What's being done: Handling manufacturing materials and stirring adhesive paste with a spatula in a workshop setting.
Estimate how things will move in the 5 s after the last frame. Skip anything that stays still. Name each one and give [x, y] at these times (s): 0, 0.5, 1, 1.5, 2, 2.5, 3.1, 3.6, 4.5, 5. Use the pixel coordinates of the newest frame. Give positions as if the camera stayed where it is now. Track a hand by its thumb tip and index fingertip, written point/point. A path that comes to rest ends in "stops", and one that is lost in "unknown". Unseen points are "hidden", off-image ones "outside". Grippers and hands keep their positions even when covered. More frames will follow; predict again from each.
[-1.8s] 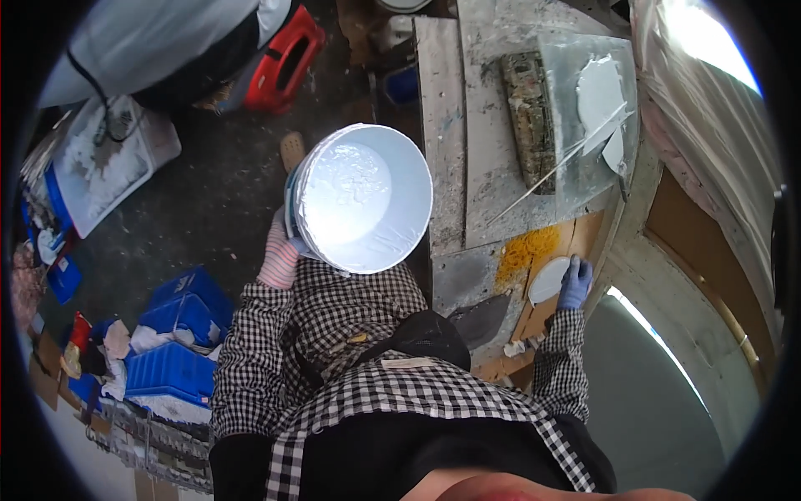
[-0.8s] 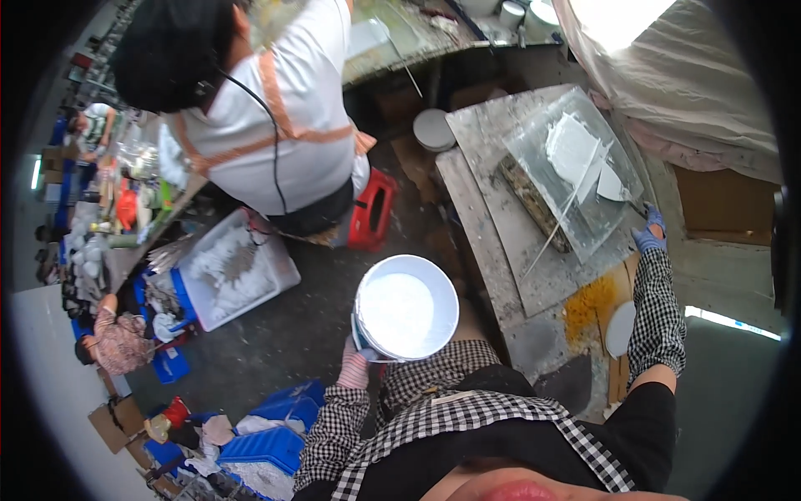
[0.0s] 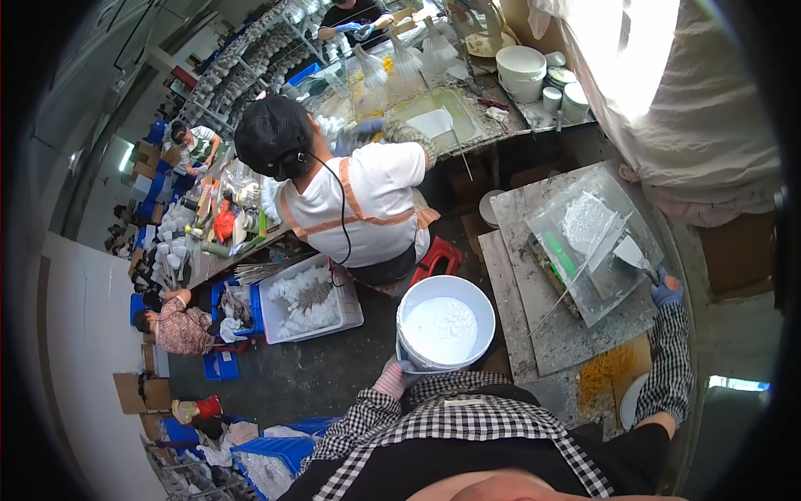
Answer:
white plastic bucket with blue label: [444, 326] [465, 281] [481, 270] [482, 276] [489, 282] [521, 238] [533, 190] [530, 200] [512, 230] [511, 229]
wide metal spatula: [638, 259] [607, 259] [514, 260] [491, 279] [501, 276] [557, 229] [583, 192] [583, 194] [610, 228] [622, 211]
left hand: [411, 366]/[416, 350] [423, 313]/[430, 300] [431, 280]/[442, 264] [433, 280]/[440, 260] [437, 290]/[445, 273] [471, 258]/[481, 249] [490, 218]/[496, 211] [487, 225]/[493, 219] [470, 248]/[478, 247] [469, 251]/[477, 249]
right hand: [654, 286]/[659, 274] [617, 287]/[623, 284] [541, 277]/[550, 271] [507, 293]/[519, 283] [530, 292]/[535, 273] [585, 255]/[596, 238] [612, 226]/[621, 216] [610, 227]/[618, 218] [630, 252]/[634, 244] [642, 241]/[643, 231]

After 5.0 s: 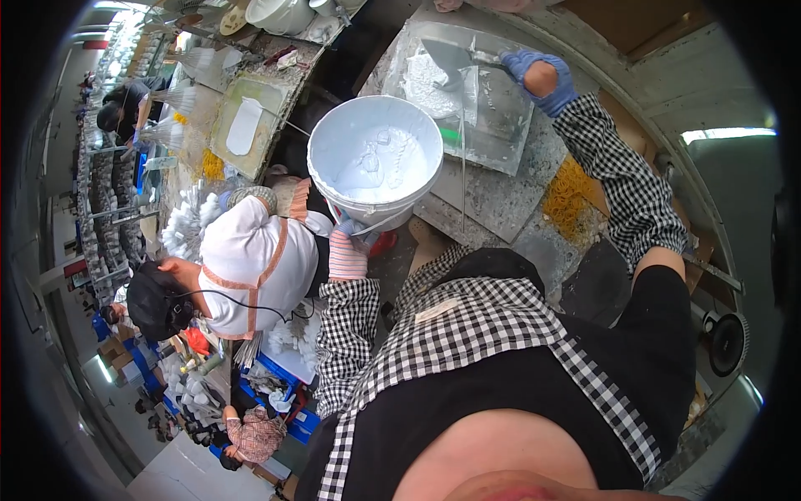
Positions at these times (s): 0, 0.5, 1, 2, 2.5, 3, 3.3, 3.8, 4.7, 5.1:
white plastic bucket with blue label: [374, 163] [377, 158] [386, 153] [396, 134] [412, 147] [414, 161] [406, 145] [402, 112] [366, 150] [353, 162]
wide metal spatula: [468, 58] [474, 47] [483, 70] [451, 96] [418, 152] [415, 151] [421, 117] [433, 46] [497, 87] [492, 92]
left hand: [354, 218]/[362, 205] [353, 215]/[358, 203] [352, 209]/[355, 201] [355, 193]/[357, 179] [366, 200]/[359, 179] [363, 212]/[361, 186] [363, 203]/[366, 187] [368, 164]/[375, 154] [352, 205]/[355, 191] [338, 218]/[346, 205]
right hand: [516, 69]/[509, 58] [521, 65]/[516, 55] [511, 88]/[516, 93] [498, 95]/[503, 76] [449, 149]/[447, 127] [455, 152]/[448, 125] [476, 124]/[474, 98] [497, 66]/[496, 41] [524, 100]/[529, 82] [533, 104]/[538, 78]

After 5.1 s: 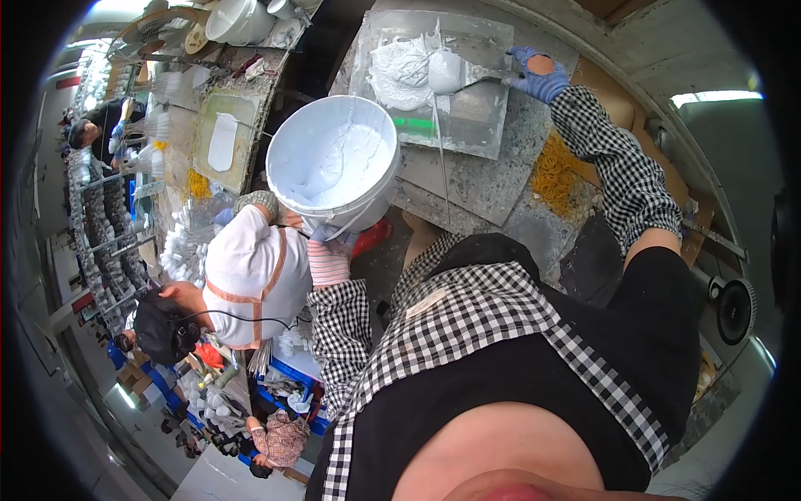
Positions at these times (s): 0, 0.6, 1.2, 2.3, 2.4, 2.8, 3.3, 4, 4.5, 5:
white plastic bucket with blue label: [333, 163] [339, 178] [344, 192] [351, 189] [352, 189] [350, 188] [351, 176] [372, 156] [389, 165] [369, 150]
wide metal spatula: [467, 73] [468, 72] [469, 70] [442, 46] [454, 63] [460, 49] [454, 56] [408, 129] [404, 179] [386, 108]
right hand: [511, 80]/[513, 53] [525, 88]/[531, 62] [501, 82]/[512, 71] [485, 68]/[488, 56] [487, 72]/[492, 60] [486, 67]/[498, 67] [488, 72]/[491, 95] [457, 123]/[465, 100] [435, 178]/[436, 150] [434, 112]/[448, 113]

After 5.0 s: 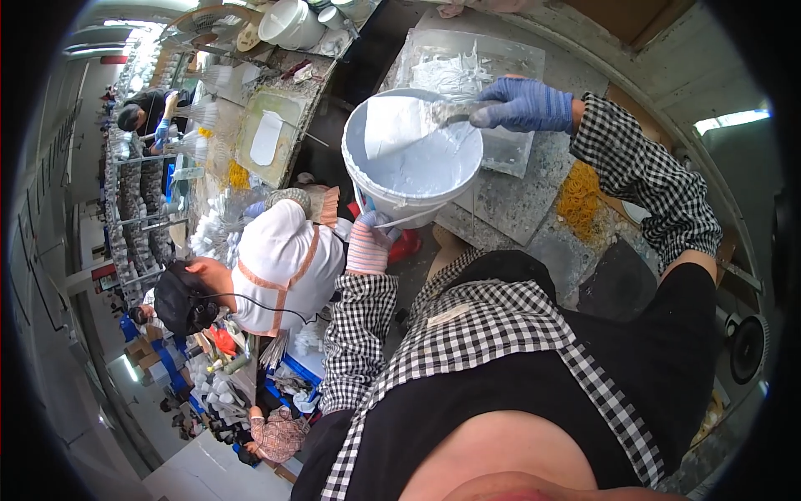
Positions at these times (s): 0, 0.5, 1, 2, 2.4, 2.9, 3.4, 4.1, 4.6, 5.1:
white plastic bucket with blue label: [412, 157] [407, 127] [394, 155] [365, 199] [370, 206] [395, 195] [434, 199] [442, 203] stops
wide metal spatula: [432, 116] [430, 52] [496, 70] [507, 89] [507, 89] [511, 89] [489, 74] [499, 80] [493, 75] [492, 91]
left hand: [376, 212]/[385, 197] [378, 175]/[389, 165] [373, 206]/[379, 198] [356, 254]/[360, 238] [361, 261]/[366, 245] [378, 253]/[381, 239] [414, 242]/[416, 234] [423, 243]/[418, 229] [424, 245]/[419, 230] [418, 250]/[416, 237]
right hand: [476, 122]/[487, 125] [493, 52]/[514, 77] [521, 82]/[536, 80] [568, 135]/[579, 132] [562, 149]/[572, 147] [538, 98]/[550, 74] [532, 92]/[538, 80] [539, 104]/[542, 90] [537, 99]/[544, 83] [531, 103]/[526, 116]

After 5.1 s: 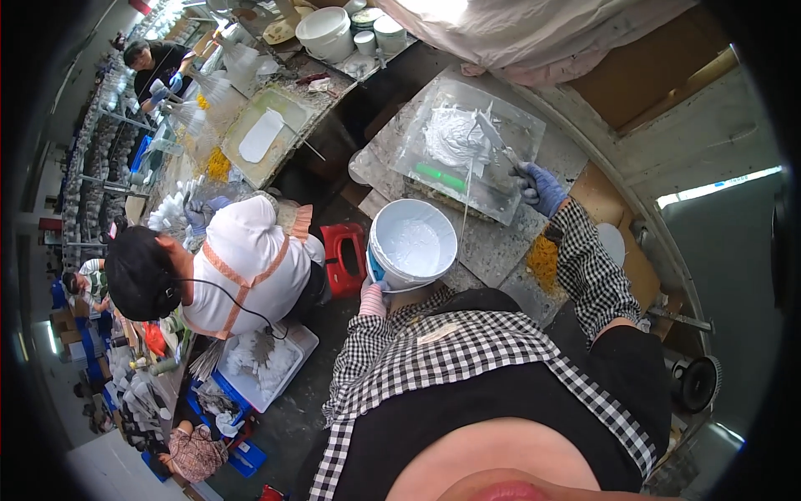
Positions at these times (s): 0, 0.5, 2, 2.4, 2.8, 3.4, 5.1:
white plastic bucket with blue label: [412, 244] [409, 245] [413, 211] [411, 170] [413, 165] [388, 220] [381, 258]
wide metal spatula: [501, 147] [494, 144] [443, 192] [457, 143] [497, 91] [514, 159] [515, 160]
left hand: [385, 284]/[384, 271] [384, 285]/[381, 277] [371, 257]/[373, 245] [376, 221]/[382, 215] [377, 212]/[384, 210] [363, 267]/[367, 253] [357, 297]/[363, 290]
right hand: [524, 165]/[517, 175] [510, 174]/[507, 175] [482, 206]/[474, 187] [507, 161]/[500, 176] [543, 123]/[526, 135] [530, 179]/[536, 166] [569, 260]/[571, 260]

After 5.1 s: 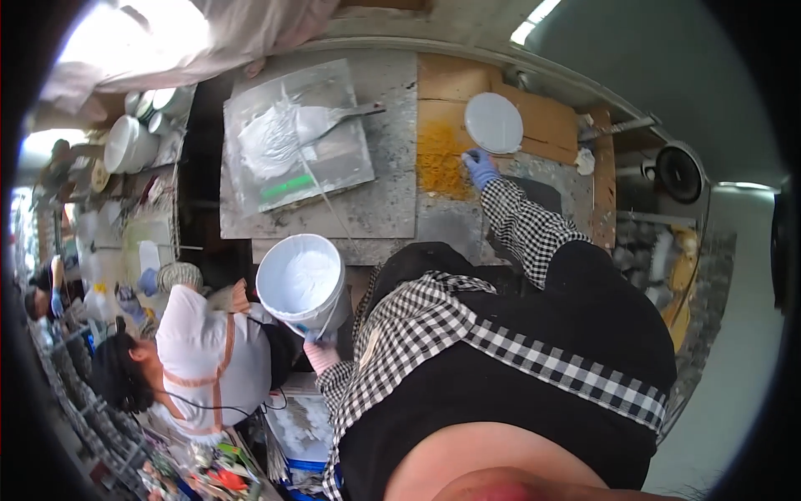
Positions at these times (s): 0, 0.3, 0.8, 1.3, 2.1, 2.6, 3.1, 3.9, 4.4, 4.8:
white plastic bucket with blue label: [303, 284] [297, 300] [309, 296] [310, 284] [313, 301] [308, 295] [308, 292] [316, 272] [266, 227] [259, 216]
round white bucket lid: [493, 123] [493, 123] [496, 122] [375, 159] [261, 378] [257, 384] [243, 362] [265, 280] [240, 230] [242, 224]
left hand: [311, 332]/[311, 321] [306, 345]/[312, 336] [322, 346]/[321, 337] [317, 339]/[312, 328] [320, 350]/[311, 337] [313, 343]/[307, 330] [324, 337]/[320, 327] [329, 299]/[326, 298] [287, 241]/[282, 243] [275, 230]/[273, 227]
right hand: [464, 155]/[468, 152] [515, 154]/[521, 161] [529, 137]/[535, 145] [478, 126]/[476, 111] [339, 319]/[325, 319] [340, 330]/[323, 332] [334, 332]/[309, 328] [364, 301]/[360, 297] [371, 307]/[371, 306] [371, 305]/[372, 304]

